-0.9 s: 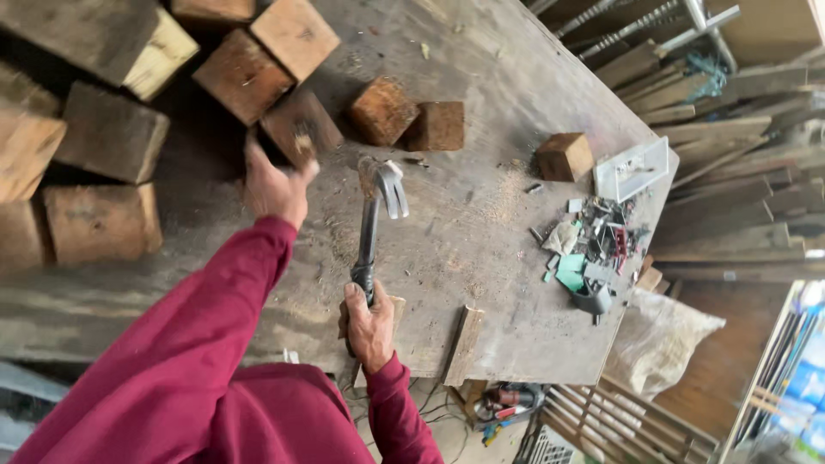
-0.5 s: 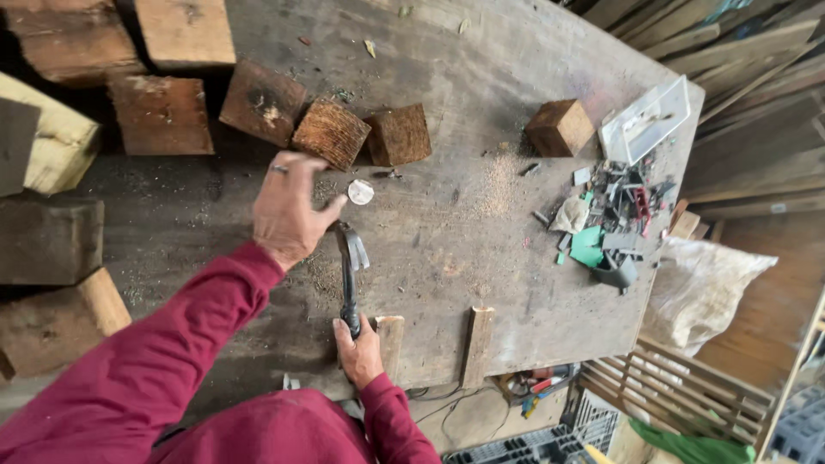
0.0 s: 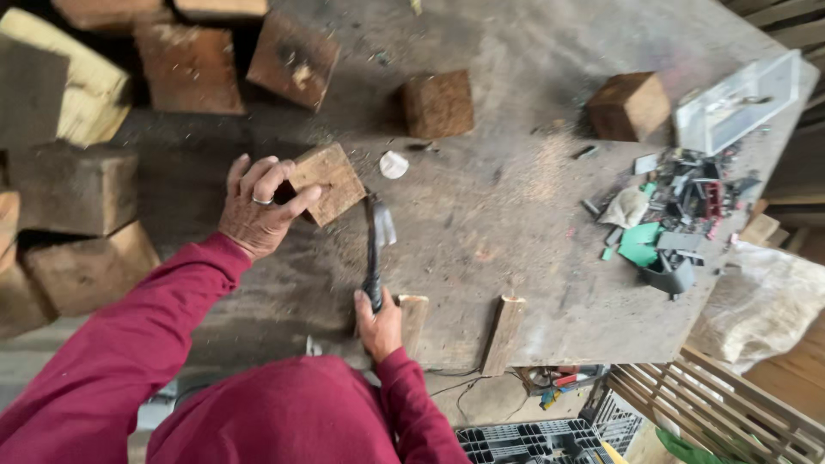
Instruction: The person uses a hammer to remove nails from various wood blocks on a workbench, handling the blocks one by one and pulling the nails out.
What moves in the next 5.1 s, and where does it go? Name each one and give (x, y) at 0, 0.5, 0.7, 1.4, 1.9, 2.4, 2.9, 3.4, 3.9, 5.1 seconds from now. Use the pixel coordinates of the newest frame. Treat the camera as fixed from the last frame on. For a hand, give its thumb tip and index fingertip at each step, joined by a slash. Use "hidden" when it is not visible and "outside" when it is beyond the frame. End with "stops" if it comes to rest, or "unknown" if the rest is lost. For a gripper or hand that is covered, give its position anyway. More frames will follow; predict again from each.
claw hammer: (374, 247) (376, 255) (383, 271) (400, 384) (405, 356) outside (373, 282) (384, 264) (396, 266) (365, 327)
light brown wood block: (326, 183) (324, 227) (320, 233) (288, 298) (295, 296) (293, 309) (172, 211) stops
rough brown wood block: (438, 104) (438, 104) (438, 104) (438, 104) (438, 104) (438, 104) (438, 104) (439, 140) (309, 227) (313, 238)
left hand: (295, 198)/(319, 188) (307, 275)/(288, 193) (312, 280)/(284, 212) (292, 333)/(238, 308) (301, 332)/(255, 302) (296, 335)/(251, 303) (244, 264)/(184, 253) (446, 189)/(448, 112) (327, 274)/(261, 230) (319, 283)/(274, 239)
right hand: (360, 296)/(365, 302) (360, 304)/(363, 311) (370, 329)/(369, 328) (373, 451)/(372, 430) (365, 404)/(368, 400) outside/(363, 444) (359, 339)/(359, 336) (364, 307)/(368, 310) (381, 324)/(382, 324) (353, 370)/(358, 368)

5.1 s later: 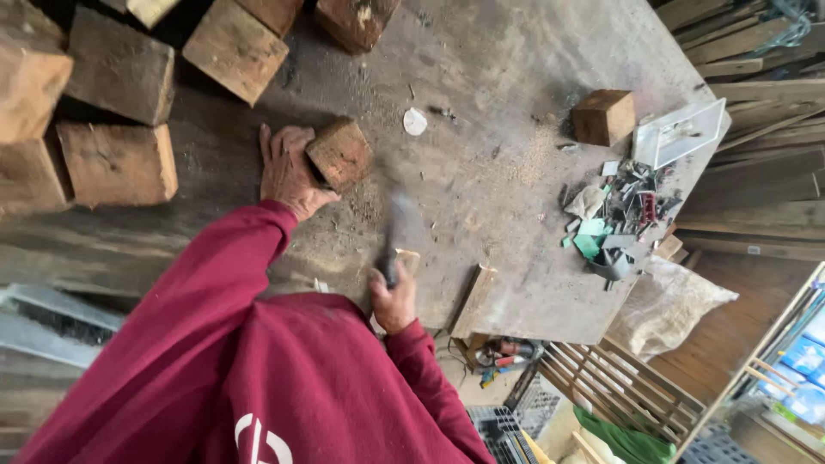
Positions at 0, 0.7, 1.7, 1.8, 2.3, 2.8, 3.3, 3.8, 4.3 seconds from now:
claw hammer: (393, 232) (418, 206) (462, 223) (453, 239) (473, 228) (494, 212) (386, 306) (399, 302) (396, 300)
rough brown wood block: (339, 155) (348, 140) hidden hidden (343, 91) stops
orange-brown wood block: (602, 117) (602, 117) (602, 117) (609, 130) (594, 150) (331, 251) (337, 250) (337, 242) (346, 247)
left hand: (341, 198)/(313, 135) (344, 187)/(313, 125) (614, 151)/(647, 85) (618, 153)/(623, 86) (583, 183)/(598, 126) (303, 245)/(351, 256) (343, 292)/(291, 238) (344, 277)/(309, 230) (347, 284)/(310, 233)
right hand: (378, 271)/(380, 274) (397, 276)/(392, 284) (458, 243)/(446, 251) (454, 244)/(443, 252) (469, 243)/(458, 253) (462, 245)/(456, 253) (379, 363)/(379, 358) (405, 355)/(404, 349) (408, 362)/(402, 356)

